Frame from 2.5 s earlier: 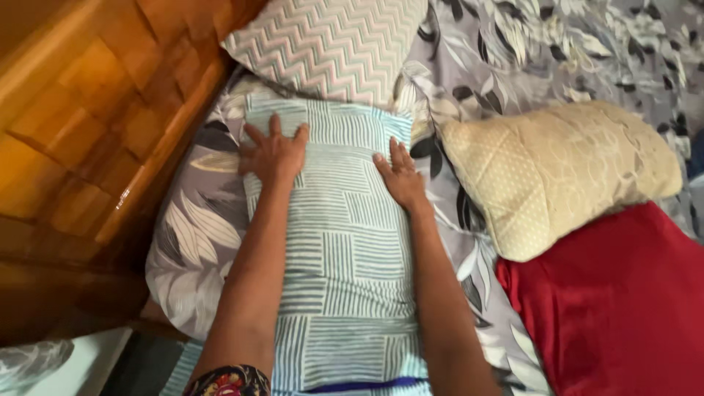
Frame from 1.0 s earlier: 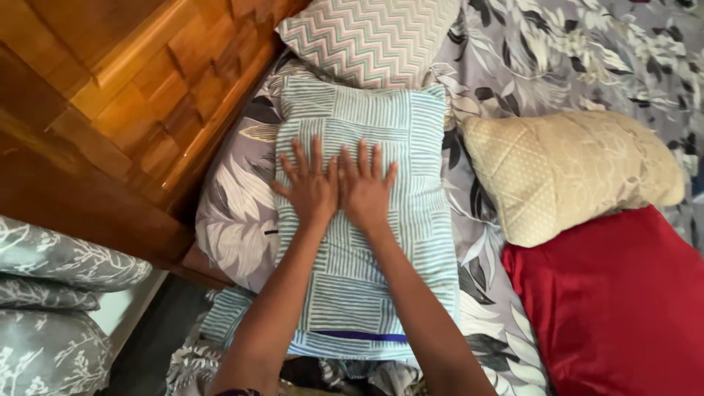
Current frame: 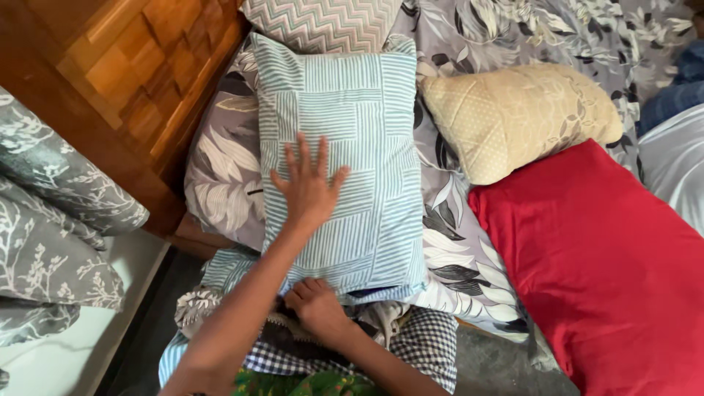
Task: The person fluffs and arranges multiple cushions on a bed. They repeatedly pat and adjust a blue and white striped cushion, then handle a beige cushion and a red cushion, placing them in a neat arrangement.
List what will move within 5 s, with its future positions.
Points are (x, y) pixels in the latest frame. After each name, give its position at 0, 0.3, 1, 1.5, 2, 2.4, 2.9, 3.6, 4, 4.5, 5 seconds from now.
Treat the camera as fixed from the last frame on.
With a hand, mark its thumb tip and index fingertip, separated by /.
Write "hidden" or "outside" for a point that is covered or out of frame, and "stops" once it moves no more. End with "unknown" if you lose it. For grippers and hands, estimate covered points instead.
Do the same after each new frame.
left hand: (345, 172)/(321, 140) (348, 175)/(320, 141) (333, 169)/(314, 143) (313, 166)/(303, 144) (358, 91)/(329, 56) (355, 107)/(343, 83) (316, 85)/(290, 72) (293, 136)/(274, 118) (288, 139)/(271, 122) stops
right hand: (284, 316)/(288, 306) (446, 191)/(478, 162) (443, 126)/(472, 95) (333, 138)/(349, 117) (321, 161)/(338, 128) (330, 152)/(340, 133) (330, 148)/(340, 126) (396, 75)/(441, 27) (354, 89)/(368, 69) (383, 19)/outside (290, 54)/(312, 28)

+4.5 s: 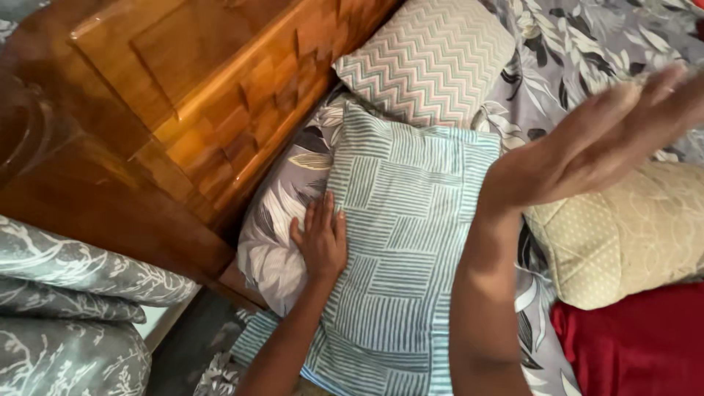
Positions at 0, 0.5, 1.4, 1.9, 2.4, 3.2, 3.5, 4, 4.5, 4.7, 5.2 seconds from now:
left hand: (341, 211)/(327, 189) (340, 212)/(328, 191) (339, 211)/(328, 190) (337, 214)/(328, 194) (336, 213)/(327, 193) (335, 214)/(326, 194) (335, 212)/(325, 193) (333, 213)/(325, 196) (437, 218)/(408, 185) (453, 254)/(439, 213) (400, 293)/(388, 254)
right hand: (489, 120)/(543, 93) (365, 129)/(394, 99) (412, 153)/(432, 134) (520, 169)/(559, 151) (513, 104)/(566, 91) (353, 165)/(379, 136) (350, 191)/(378, 146) (429, 255)/(455, 232) (434, 289)/(457, 272) (441, 290)/(459, 273) (443, 292)/(460, 272)

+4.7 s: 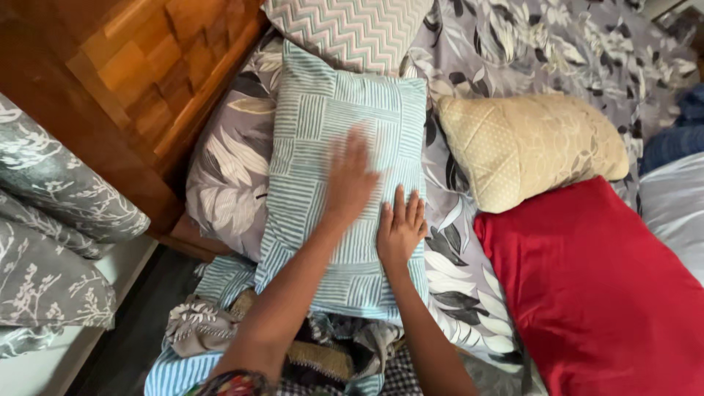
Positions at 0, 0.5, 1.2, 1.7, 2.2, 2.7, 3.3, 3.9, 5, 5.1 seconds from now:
blue and white striped cushion: (347, 181) (347, 181) (347, 181) (346, 198) (471, 156) (351, 199) (344, 204) stops
left hand: (387, 172)/(371, 138) (348, 216)/(333, 182) (331, 228)/(311, 194) (296, 226)/(270, 201) (266, 224)/(265, 203) (269, 235)/(266, 217) (268, 260)/(265, 246) (358, 185)/(345, 154) (349, 186)/(338, 156) (349, 187)/(338, 156)
right hand: (385, 214)/(398, 198) (385, 212)/(398, 194) (364, 248)/(387, 223) (407, 234)/(416, 233) (540, 91)/(579, 69) (348, 323)/(340, 293) (366, 225)/(393, 198) (443, 234)/(473, 227) (412, 203)/(423, 203) (417, 200)/(425, 202)

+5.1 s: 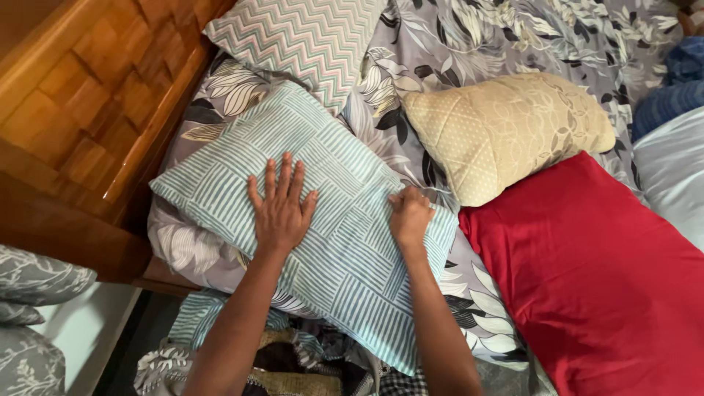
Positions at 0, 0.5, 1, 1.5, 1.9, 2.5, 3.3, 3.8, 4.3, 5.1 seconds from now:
left hand: (314, 193)/(299, 162) (313, 193)/(296, 162) (311, 195)/(296, 164) (308, 194)/(291, 166) (328, 175)/(304, 146) (274, 149)/(234, 133) (296, 99)/(269, 80) (331, 211)/(309, 169) (369, 172)/(339, 139) (356, 215)/(339, 178)
right hand: (395, 195)/(404, 196) (448, 219)/(452, 223) (474, 217)/(508, 198) (417, 197)/(450, 178) (356, 209)/(374, 190) (361, 204)/(373, 186) (362, 208)/(372, 188) (358, 210)/(369, 189) (337, 261)/(348, 231) (347, 255)/(354, 230)

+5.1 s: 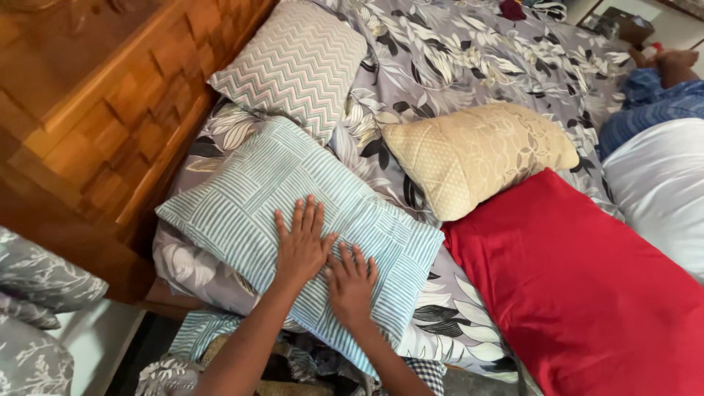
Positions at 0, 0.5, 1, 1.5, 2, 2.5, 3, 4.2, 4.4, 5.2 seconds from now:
left hand: (336, 232)/(319, 201) (331, 234)/(316, 205) (326, 234)/(310, 204) (328, 234)/(313, 203) (326, 234)/(311, 203) (328, 236)/(312, 206) (326, 233)/(304, 206) (261, 203)/(212, 193) (248, 191)/(199, 183) (314, 201)/(283, 177)
right hand: (328, 265)/(333, 244) (318, 191)/(327, 154) (398, 237)/(408, 221) (365, 242)/(383, 220) (344, 315)/(362, 277) (384, 297)/(411, 265) (334, 279)/(351, 247) (339, 274)/(355, 246) stops

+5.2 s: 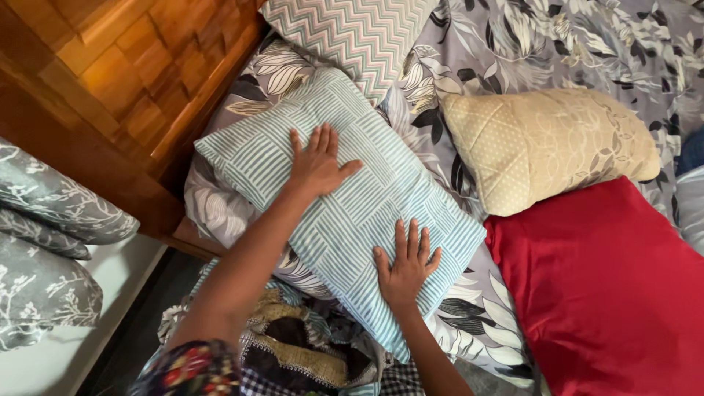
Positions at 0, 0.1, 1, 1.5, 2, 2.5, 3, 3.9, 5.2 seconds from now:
left hand: (361, 163)/(332, 128) (368, 154)/(327, 118) (354, 92)/(333, 65) (381, 191)/(376, 154) (380, 226)/(363, 180) (363, 211)/(359, 177) stops
right hand: (378, 249)/(400, 224) (378, 249)/(401, 224) (381, 252)/(402, 226) (381, 250)/(403, 224) (358, 293)/(376, 265) (377, 186)/(396, 164) (456, 234)/(476, 223) (427, 227)/(437, 214) (409, 259)/(436, 231)

